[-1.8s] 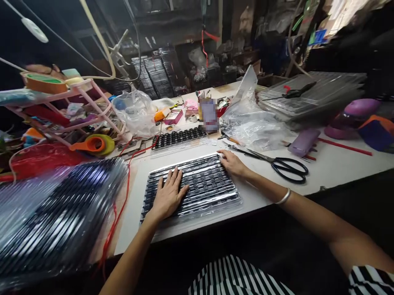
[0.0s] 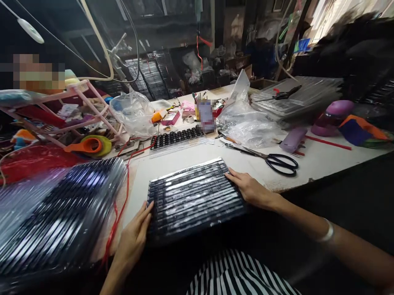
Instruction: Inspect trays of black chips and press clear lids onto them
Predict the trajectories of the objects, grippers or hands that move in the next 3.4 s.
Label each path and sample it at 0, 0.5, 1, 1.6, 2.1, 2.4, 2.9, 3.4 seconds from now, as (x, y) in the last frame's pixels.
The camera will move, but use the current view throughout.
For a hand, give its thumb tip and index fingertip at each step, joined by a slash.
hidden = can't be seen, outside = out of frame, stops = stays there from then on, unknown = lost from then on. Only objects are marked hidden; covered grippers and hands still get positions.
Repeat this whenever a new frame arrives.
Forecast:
tray of black chips: (195, 199) (200, 221) (191, 190) (194, 190) (193, 189) (192, 189) (194, 191) (194, 187)
left hand: (149, 217)/(152, 202) (141, 233)/(147, 213) unknown
right hand: (239, 186)/(225, 175) (250, 192)/(235, 185) (222, 164)/(227, 170) (221, 168)/(217, 170) (216, 168)/(218, 170) (210, 160)/(208, 159) (203, 162)/(201, 163) (195, 180)/(192, 164)

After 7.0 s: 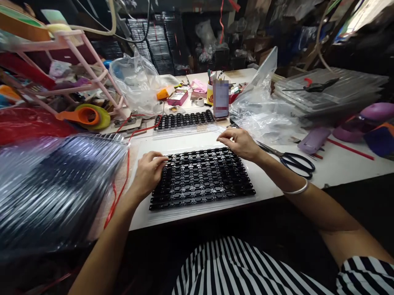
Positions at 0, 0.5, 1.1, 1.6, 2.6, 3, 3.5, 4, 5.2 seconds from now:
clear ribbed plastic lid: hidden hidden hidden hidden hidden outside (156, 162) (198, 173) (200, 167)
left hand: (166, 162)/(169, 161) (141, 198)/(140, 187) (149, 202)/(146, 190) (150, 201)/(147, 191) unknown
right hand: (218, 138)/(217, 142) (252, 165)/(248, 160) (241, 186)/(240, 188) (250, 173)/(247, 175) (252, 169)/(251, 159) (251, 171)/(250, 162) (251, 148)/(241, 138) (245, 165)/(244, 152) (214, 181)/(210, 157)

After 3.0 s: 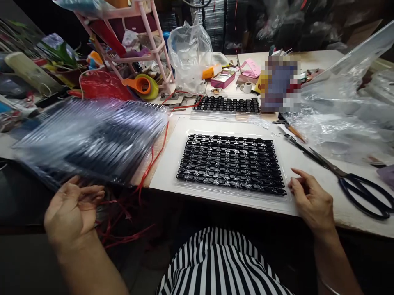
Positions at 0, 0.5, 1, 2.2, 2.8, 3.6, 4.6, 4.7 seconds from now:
tray of black chips: (230, 163) (230, 163) (230, 163) (226, 162) (224, 161) (228, 184) (225, 165) (224, 168)
clear ribbed plastic lid: (71, 138) (201, 133) (235, 160) (228, 160) (226, 158) (232, 183) (226, 167) (226, 171)
left hand: (81, 183)/(82, 177) (153, 159)/(151, 146) (179, 162)/(180, 158) (205, 155)/(199, 139) (210, 151)/(203, 136) (170, 186)/(180, 173) (181, 138)/(180, 147) (184, 142)/(182, 150)
right hand: (292, 179)/(293, 168) (312, 152)/(296, 137) (289, 170)/(289, 155) (242, 174)/(243, 149) (243, 171)/(244, 147) (296, 198)/(282, 179) (276, 148)/(279, 163) (269, 153)/(275, 165)

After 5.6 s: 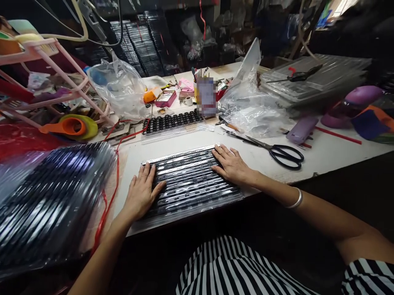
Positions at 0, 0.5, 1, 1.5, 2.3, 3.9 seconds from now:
tray of black chips: (188, 184) (189, 182) (190, 183) (188, 183) (188, 185) (289, 222)
clear ribbed plastic lid: (188, 185) (189, 183) (190, 185) (188, 185) (188, 187) (289, 222)
left hand: (161, 181)/(154, 165) (174, 184)/(167, 163) (174, 185)/(173, 165) (213, 172)/(206, 158) (221, 169)/(215, 160) (300, 236)/(275, 213)
right hand: (211, 167)/(212, 151) (214, 148)/(213, 140) (217, 148)/(214, 146) (221, 144)/(216, 143) (219, 146)/(215, 145) (340, 218)/(332, 216)

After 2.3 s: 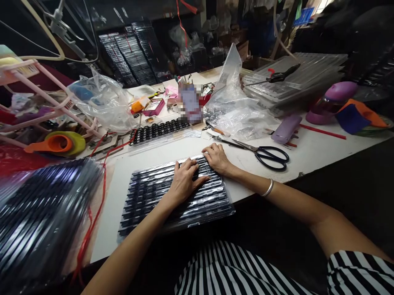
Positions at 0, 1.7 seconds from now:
tray of black chips: (174, 196) (279, 226)
clear ribbed plastic lid: (174, 197) (279, 226)
left hand: (205, 177)/(201, 168) (286, 242)/(263, 218)
right hand: (205, 152)/(202, 152) (332, 217)/(324, 215)

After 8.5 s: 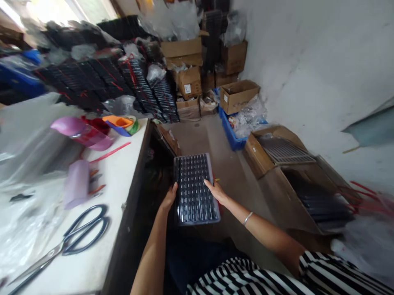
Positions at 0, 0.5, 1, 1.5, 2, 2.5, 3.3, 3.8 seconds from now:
left hand: (181, 182)/(180, 179) outside unknown

